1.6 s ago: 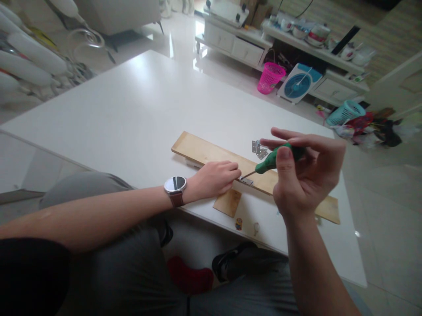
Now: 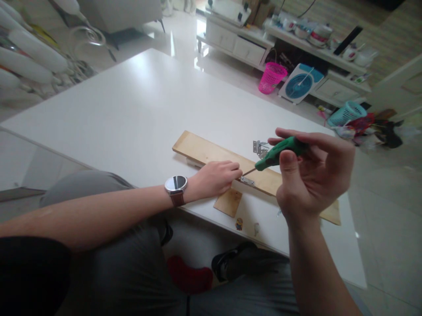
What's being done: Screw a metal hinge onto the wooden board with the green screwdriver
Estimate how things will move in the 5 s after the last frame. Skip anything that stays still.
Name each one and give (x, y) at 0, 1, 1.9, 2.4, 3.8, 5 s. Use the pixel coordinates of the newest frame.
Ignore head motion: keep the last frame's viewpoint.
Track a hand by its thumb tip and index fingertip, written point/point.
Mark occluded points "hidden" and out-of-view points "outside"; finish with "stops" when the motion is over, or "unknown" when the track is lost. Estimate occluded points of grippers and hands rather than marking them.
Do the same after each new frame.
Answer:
green screwdriver: (274, 155) (329, 204) (312, 203) (322, 206) (331, 211) (326, 205)
small metal screw: hidden (289, 215) (289, 215) (284, 215) (254, 203) (253, 198)
left hand: (229, 178)/(234, 180) (235, 179)/(236, 181) (235, 180)/(237, 181) (236, 180)/(237, 182) (250, 204)/(251, 206) (251, 201)/(247, 203)
right hand: (278, 154)/(295, 136) (319, 205)/(351, 197) (303, 206)/(317, 198) (313, 208)/(347, 200) (359, 221)/(410, 216) (345, 212)/(390, 205)

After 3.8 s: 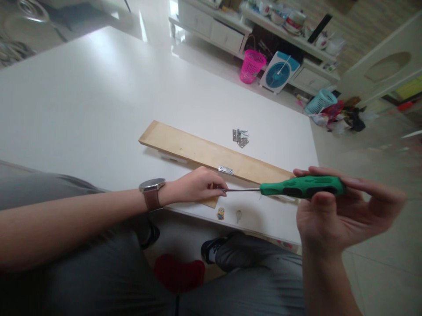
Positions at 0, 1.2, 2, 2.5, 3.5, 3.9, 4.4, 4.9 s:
green screwdriver: (290, 187) (287, 182) (287, 177) (290, 179) (290, 181) (291, 181) (298, 184) (301, 185)
small metal screw: (224, 190) (224, 185) (223, 184) (225, 185) (237, 188) (237, 186) stops
left hand: (225, 193)/(227, 195) (226, 189)/(223, 192) (227, 189)/(222, 191) (227, 191)/(225, 190) (213, 179)/(211, 182) (217, 169)/(213, 176) (220, 168)/(216, 174) (222, 168)/(218, 173)
right hand: (313, 193)/(355, 182) (303, 187)/(340, 174) (290, 182)/(336, 166) (289, 182)/(345, 168) (278, 186)/(333, 173) (279, 186)/(337, 176) (287, 188)/(361, 183) (287, 189)/(367, 187)

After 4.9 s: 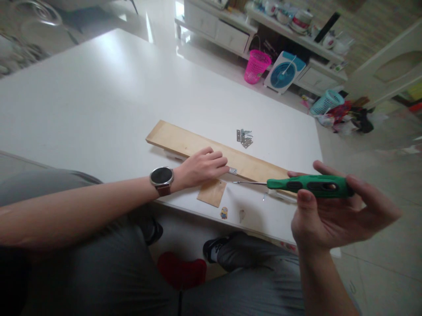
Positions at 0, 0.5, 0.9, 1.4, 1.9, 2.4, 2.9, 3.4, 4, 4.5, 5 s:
left hand: (224, 167)/(221, 172) (221, 166)/(220, 171) (210, 181)/(206, 180) (196, 200)/(206, 188) (220, 196)/(220, 178) (221, 194)/(215, 174) (220, 190)/(217, 174) (217, 192)/(217, 177) (218, 189)/(219, 175) (220, 191)/(223, 181) (221, 184)/(223, 176)
right hand: (286, 189)/(360, 187) (285, 189)/(357, 186) (292, 187)/(354, 181) (296, 187)/(361, 183) (297, 186)/(359, 180) (296, 188)/(364, 184) (298, 188)/(369, 186) (297, 187)/(366, 183) (298, 188)/(371, 186) stops

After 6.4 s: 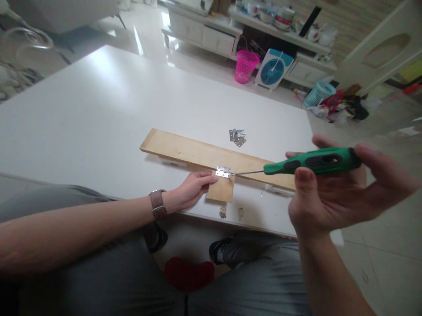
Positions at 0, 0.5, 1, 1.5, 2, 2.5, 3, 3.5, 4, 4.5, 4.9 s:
green screwdriver: (299, 163) (283, 162) (281, 161) (283, 162) (277, 159) (272, 158) (269, 154) (269, 157) (263, 157) stops
right hand: (288, 172)/(378, 156) (264, 173)/(335, 153) (265, 171)/(328, 150) (265, 174)/(337, 153) (262, 173)/(331, 149) (255, 178)/(318, 147) (254, 168)/(309, 139) (250, 176)/(307, 149) (260, 174)/(292, 146) (262, 173)/(290, 141) (266, 171)/(301, 141)

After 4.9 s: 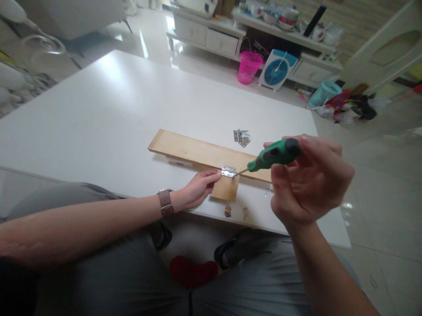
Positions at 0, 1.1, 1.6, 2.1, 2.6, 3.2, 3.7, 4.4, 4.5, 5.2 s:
right hand: (271, 170)/(307, 140) (267, 167)/(300, 141) (274, 168)/(308, 141) (266, 166)/(296, 141) (265, 166)/(294, 142) (271, 168)/(296, 139) (274, 171)/(302, 145) (272, 168)/(299, 140) (270, 166)/(296, 139) (268, 167)/(300, 137)

